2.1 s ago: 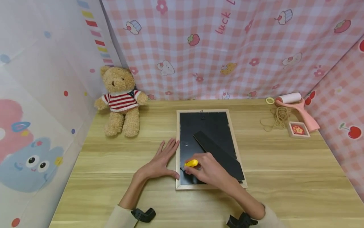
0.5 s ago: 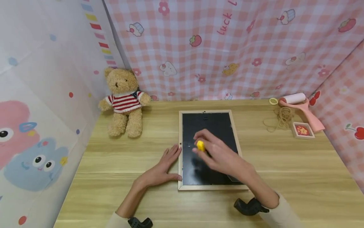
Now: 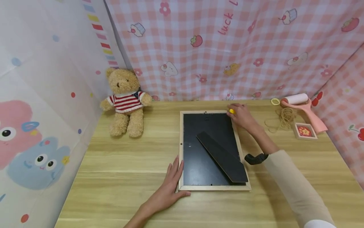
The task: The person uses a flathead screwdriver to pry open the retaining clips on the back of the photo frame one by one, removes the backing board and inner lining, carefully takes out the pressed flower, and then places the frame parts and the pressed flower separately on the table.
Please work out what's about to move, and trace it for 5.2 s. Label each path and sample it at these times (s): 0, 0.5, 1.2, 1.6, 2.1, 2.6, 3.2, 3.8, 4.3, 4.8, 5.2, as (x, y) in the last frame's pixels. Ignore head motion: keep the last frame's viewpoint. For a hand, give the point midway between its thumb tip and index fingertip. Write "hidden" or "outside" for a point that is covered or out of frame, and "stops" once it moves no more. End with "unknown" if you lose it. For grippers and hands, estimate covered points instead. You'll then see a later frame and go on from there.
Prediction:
yellow-handled screwdriver: (231, 111) (240, 115) (253, 125) (259, 137) (264, 152) (266, 142) (222, 141) (200, 136) (195, 132) (193, 130) (187, 128)
wooden photo frame: (212, 149) (207, 150) (205, 145) (206, 143) (209, 139) (209, 138) (210, 138) stops
black backing board with stand: (212, 149) (207, 150) (205, 145) (206, 143) (209, 139) (209, 138) (210, 138) stops
left hand: (186, 174) (174, 167) (170, 159) (173, 155) (174, 141) (174, 142) (174, 140) (175, 138) stops
right hand: (224, 110) (234, 118) (245, 127) (250, 139) (255, 153) (252, 142) (216, 139) (196, 135) (192, 130) (189, 129) (183, 129)

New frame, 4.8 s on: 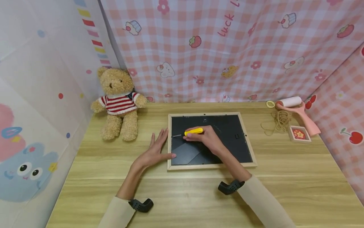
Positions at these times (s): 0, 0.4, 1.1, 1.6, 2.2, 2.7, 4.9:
yellow-handled screwdriver: (190, 132) (183, 131) (187, 131) (189, 131) (181, 128) (169, 127) (330, 166)
right hand: (185, 132) (180, 132) (181, 132) (182, 132) (175, 132) (168, 131) unknown

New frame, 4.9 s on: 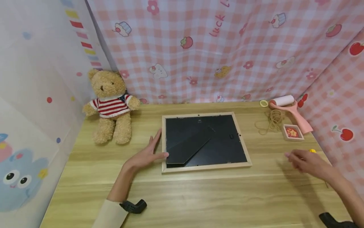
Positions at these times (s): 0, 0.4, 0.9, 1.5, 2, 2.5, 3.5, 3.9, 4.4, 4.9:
wooden photo frame: (203, 141) (204, 141) (201, 146) (198, 150) stops
black backing board with stand: (203, 141) (204, 141) (201, 146) stops
left hand: (164, 137) (166, 114) (160, 129) (162, 164) (169, 179) (168, 147) (171, 138) (172, 139) stops

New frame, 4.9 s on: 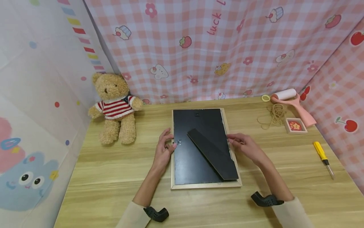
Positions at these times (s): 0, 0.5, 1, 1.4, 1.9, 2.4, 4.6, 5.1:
black backing board with stand: (202, 146) (201, 145) (198, 146) (199, 144) (218, 145) (262, 161) (298, 180) (295, 179)
left hand: (175, 140) (174, 140) (172, 141) (171, 138) (187, 137) (228, 151) (276, 175) (245, 147)
right hand: (225, 138) (224, 139) (225, 138) (223, 136) (244, 137) (281, 152) (317, 171) (290, 146)

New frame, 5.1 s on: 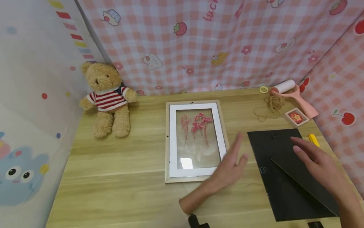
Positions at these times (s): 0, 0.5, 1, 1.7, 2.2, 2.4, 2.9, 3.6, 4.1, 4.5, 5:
large pink pressed flower sprig: (203, 124) (203, 124) (203, 124) (203, 124) (194, 124) (194, 124) (197, 120) (202, 116) (222, 109) (236, 104) (245, 96)
left hand: (240, 141) (168, 124) (164, 131) (167, 139) stops
right hand: (286, 140) (224, 127) (214, 126) (200, 137) (200, 140) (200, 140) (201, 139) (207, 134) (224, 125) (238, 118) (245, 111)

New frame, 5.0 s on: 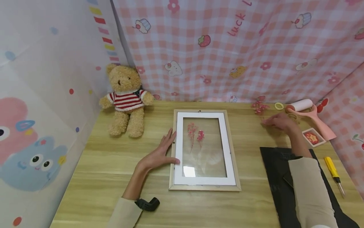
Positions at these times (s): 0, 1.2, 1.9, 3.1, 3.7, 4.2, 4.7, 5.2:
small pink pressed flower sprig: (201, 137) (201, 137) (201, 137) (237, 122) (254, 119) stops
right hand: (259, 124) (213, 140) (202, 144) (234, 130) (256, 127) (255, 126) (231, 123) (196, 140)

